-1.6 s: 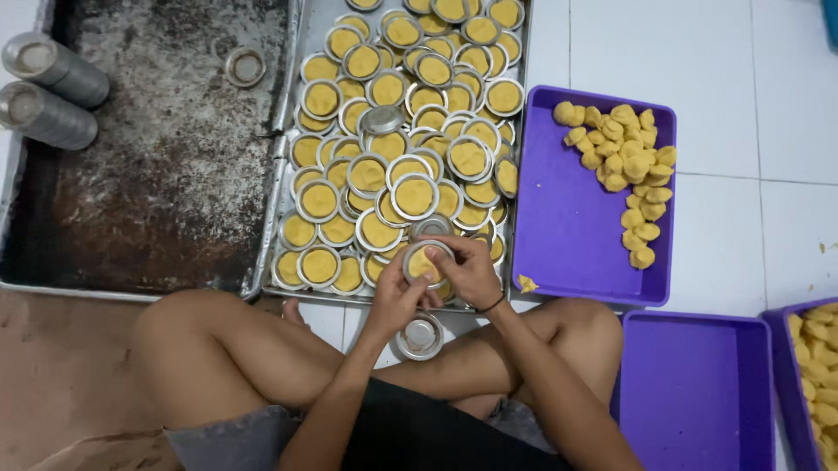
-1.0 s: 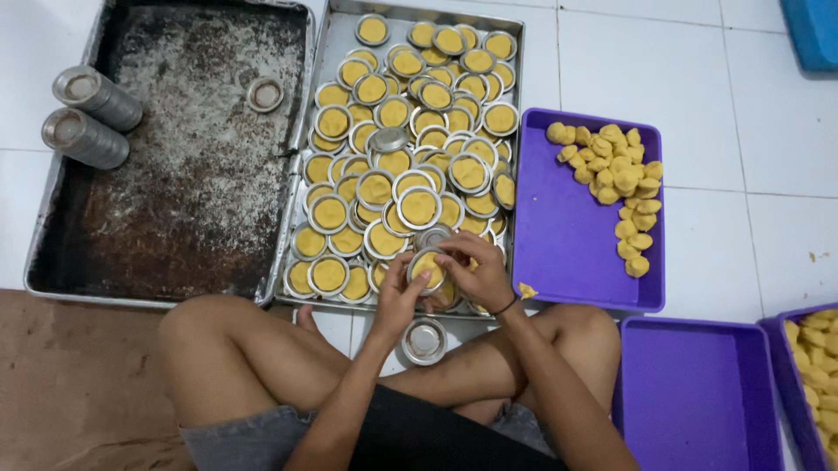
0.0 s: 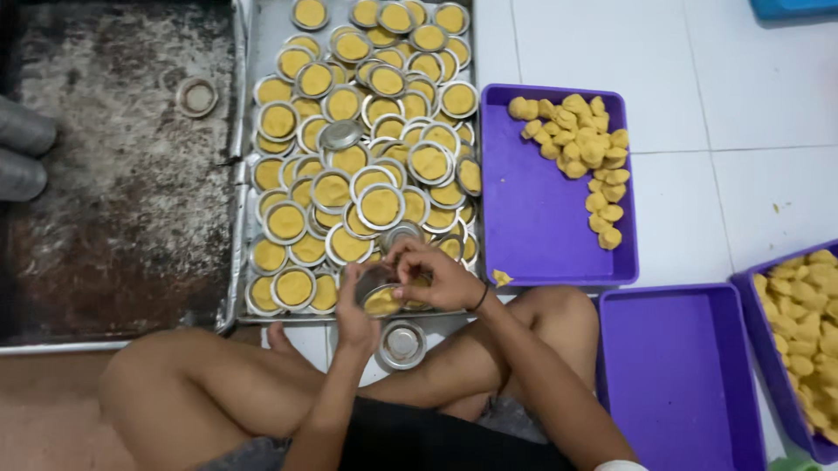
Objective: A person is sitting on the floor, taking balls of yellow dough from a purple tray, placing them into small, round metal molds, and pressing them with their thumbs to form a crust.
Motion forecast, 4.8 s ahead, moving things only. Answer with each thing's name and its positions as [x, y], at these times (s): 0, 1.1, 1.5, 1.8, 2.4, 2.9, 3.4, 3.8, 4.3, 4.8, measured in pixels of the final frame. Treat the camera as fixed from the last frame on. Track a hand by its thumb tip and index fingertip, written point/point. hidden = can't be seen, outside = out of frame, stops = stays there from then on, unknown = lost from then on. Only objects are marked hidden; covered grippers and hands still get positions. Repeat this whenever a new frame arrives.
round metal mold with yellow dough: [382, 300] [428, 231] [367, 217] stops
round metal mold: [373, 279] [392, 272] [380, 275] [389, 277] [401, 277] [403, 289] [403, 289] hidden hidden hidden
round metal mold: [402, 344] [402, 344] [402, 344] [402, 344] [402, 344] [398, 340] [400, 350] [402, 300] [379, 292] [382, 289]
yellow dough ball: hidden hidden hidden hidden hidden hidden hidden [488, 214] [380, 276] [384, 285]
left hand: [350, 274]/[372, 283] [363, 271]/[372, 251] [358, 270]/[368, 258] [388, 269]/[392, 262] [405, 281]/[408, 275] [404, 374]/[398, 332] [395, 373]/[389, 354] [392, 296]/[386, 308] [377, 291]/[382, 294] [380, 291]/[379, 282]
right hand: [394, 302]/[406, 292] [423, 250]/[424, 217] [367, 289]/[357, 249] [379, 270]/[368, 247] [390, 267]/[383, 262] [572, 180]/[582, 160] [606, 196]/[605, 193] [498, 205]/[497, 213] [375, 308]/[373, 281] [386, 319]/[375, 293]

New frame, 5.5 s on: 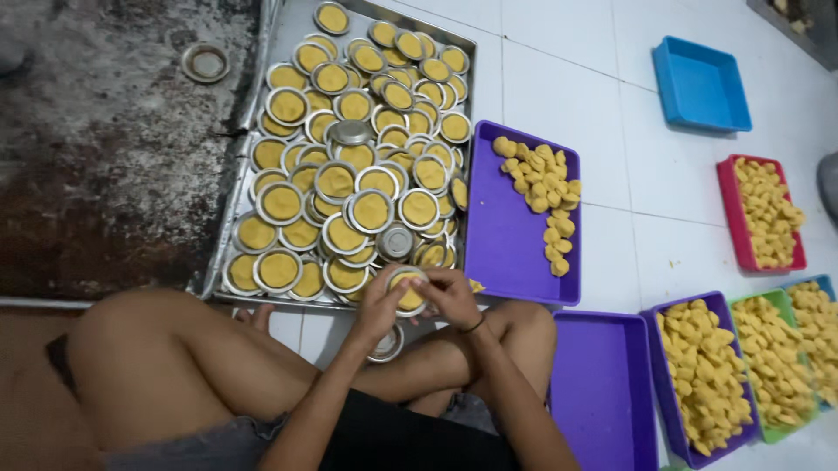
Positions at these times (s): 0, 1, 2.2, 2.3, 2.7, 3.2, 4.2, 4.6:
round metal mold: [385, 341] [382, 334] [392, 270] [389, 269] [381, 264] [380, 281] [371, 221] [371, 221]
round metal mold: hidden hidden hidden hidden hidden hidden [366, 278] [390, 290]
yellow dough ball: hidden hidden [387, 272] [385, 271] [379, 265] [382, 283] [371, 221] [371, 221]
left hand: [410, 285]/[415, 275] [375, 362]/[386, 326] [403, 280]/[397, 253] [390, 269]/[390, 252] [380, 266]/[380, 253] [391, 273]/[384, 274] [357, 268]/[362, 264] [389, 283]/[392, 279]
right hand: [412, 288]/[411, 296] [553, 234]/[564, 224] [397, 268]/[408, 284] [394, 265]/[409, 286] [386, 272]/[385, 251] [393, 278]/[397, 273] [536, 190]/[552, 200] [521, 220]/[523, 237]

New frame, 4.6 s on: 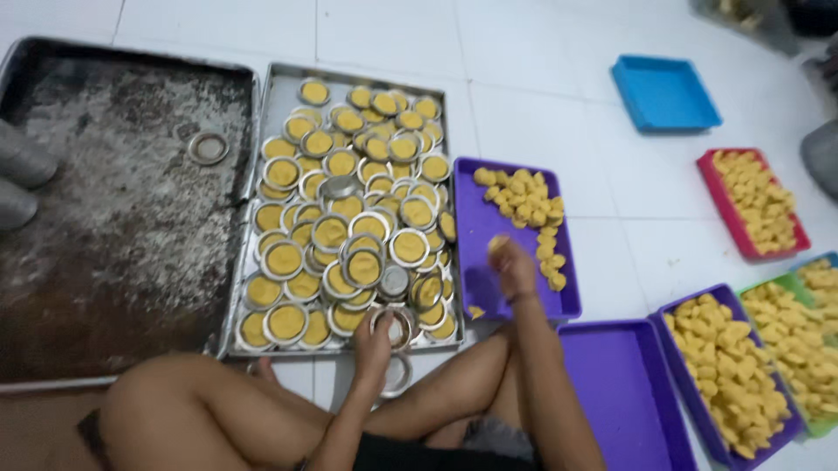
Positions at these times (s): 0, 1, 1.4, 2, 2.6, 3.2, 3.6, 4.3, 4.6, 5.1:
round metal mold: [392, 327] [398, 315] [400, 307] [402, 316] [395, 314] [400, 317] [395, 331] [404, 297] [429, 303] [429, 303]
yellow dough ball: [498, 245] [398, 317] [399, 308] [401, 317] [394, 314] [400, 317] [396, 332] [403, 298] [428, 303] [428, 303]
left hand: [389, 320]/[392, 316] [403, 310]/[401, 299] [408, 304]/[401, 289] [417, 328]/[399, 305] [409, 311]/[389, 304] [382, 301]/[392, 299] [384, 303]/[394, 301] [347, 310]/[355, 305] [365, 311]/[363, 307] [363, 312]/[359, 307]
right hand: [505, 242]/[509, 258] [407, 307]/[406, 312] [409, 308]/[401, 303] [408, 311]/[410, 306] [404, 315]/[406, 306] [400, 310]/[408, 305] [398, 315]/[401, 314] [419, 301]/[421, 294] [461, 264]/[471, 250] [467, 264]/[470, 250]

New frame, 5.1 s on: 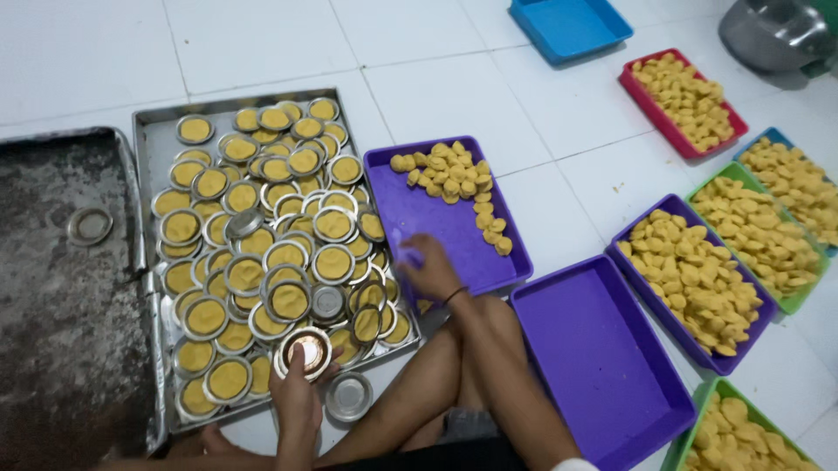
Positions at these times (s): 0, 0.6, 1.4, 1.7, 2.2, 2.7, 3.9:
round metal mold: [305, 353] [335, 351] [331, 353] [337, 350] [345, 347] [332, 350] [332, 351]
yellow dough ball: hidden hidden [331, 352] [340, 348] [347, 344] [335, 350] [330, 349]
left hand: [301, 352]/[299, 346] [336, 347]/[328, 329] [345, 355]/[329, 332] [332, 343]/[337, 328] [359, 347]/[350, 326] [327, 348]/[328, 332] [350, 352]/[331, 322]
right hand: [400, 267]/[402, 251] [401, 204]/[405, 178] [450, 220]/[425, 206] [368, 275]/[327, 284] [360, 289]/[330, 288] [326, 347]/[319, 329] [336, 339]/[334, 330]

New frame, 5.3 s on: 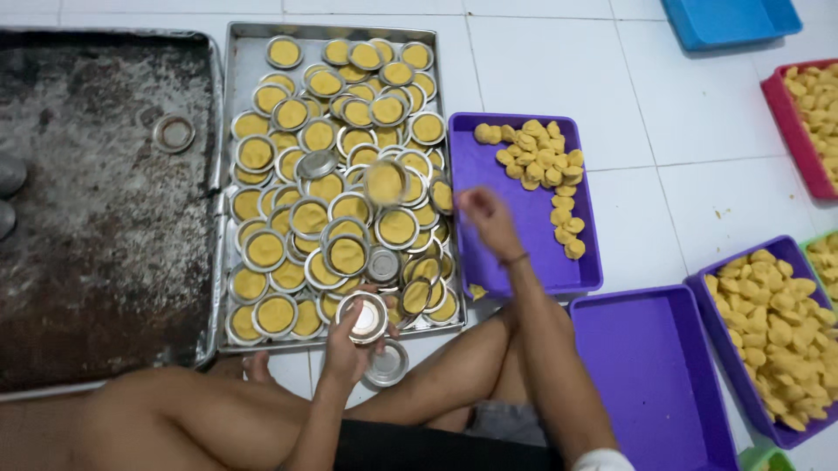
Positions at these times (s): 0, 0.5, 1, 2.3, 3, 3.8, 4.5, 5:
round metal mold: [385, 182] [388, 102] stops
round metal mold: [361, 317] [381, 326] [387, 300] [392, 310] [348, 253] [337, 260] stops
round metal mold: [385, 362] [385, 362] [385, 362] [385, 362] [385, 362] [392, 370] [375, 308] [378, 310]
yellow dough ball: [385, 182] [388, 102] stops
yellow dough ball: hidden hidden [395, 303] [391, 310] [346, 253] [337, 260] stops
yellow dough ball: hidden hidden hidden hidden hidden [521, 238] [384, 293] [377, 308]
left hand: [362, 308]/[376, 298] [395, 320]/[402, 313] [367, 296]/[386, 295] [398, 319]/[392, 289] [376, 314]/[347, 289] [392, 390]/[398, 382] [361, 314]/[366, 305] [371, 317]/[380, 309]
right hand: [459, 206]/[459, 203] [521, 164]/[524, 164] [395, 322]/[387, 301] [392, 305]/[397, 315] [514, 260]/[513, 245] [530, 249]/[519, 233] [386, 310]/[389, 288] [380, 315]/[375, 303]

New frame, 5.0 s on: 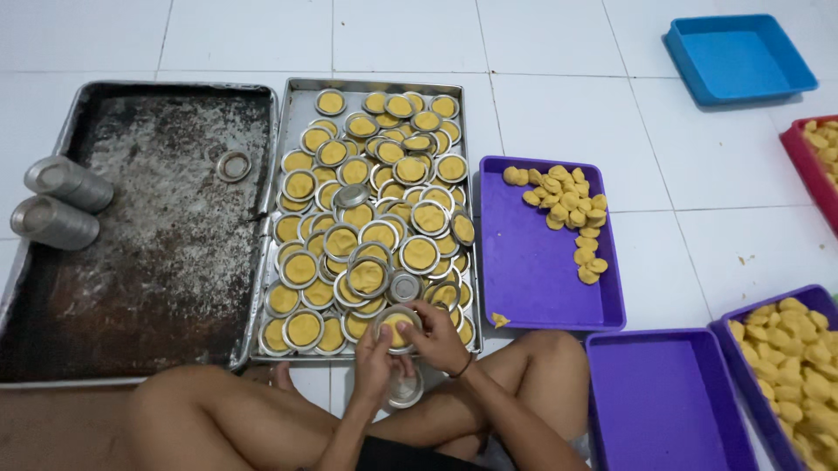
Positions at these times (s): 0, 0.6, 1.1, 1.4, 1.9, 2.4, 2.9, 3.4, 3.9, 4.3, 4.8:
round metal mold: [398, 328] [401, 341] [413, 291] [350, 168] stops
round metal mold: [405, 387] [405, 387] [405, 387] [405, 387] [409, 385] [416, 377] [407, 353] [399, 340] [410, 342] [404, 344] [413, 339]
yellow dough ball: [397, 330] [403, 343] [413, 289] [350, 168] stops
yellow dough ball: hidden hidden hidden hidden hidden hidden [558, 217] [399, 341] [406, 343] [405, 346] [410, 341]
left hand: [391, 332]/[400, 326] [394, 333]/[404, 339] [421, 358]/[419, 353] [408, 415]/[401, 369] [421, 393]/[410, 389] [412, 373]/[401, 386] [399, 350]/[402, 353] [398, 339]/[401, 327] [416, 355]/[419, 328] [400, 342]/[411, 336] [427, 361]/[417, 327]
right hand: [400, 329]/[395, 318] [401, 339]/[397, 344] [436, 314]/[431, 285] [505, 251]/[513, 235] [547, 217]/[570, 195] [552, 213]/[565, 211] [546, 217]/[566, 207] [403, 355]/[395, 315] [412, 341]/[409, 345] [405, 352]/[393, 338] [412, 333]/[411, 344]

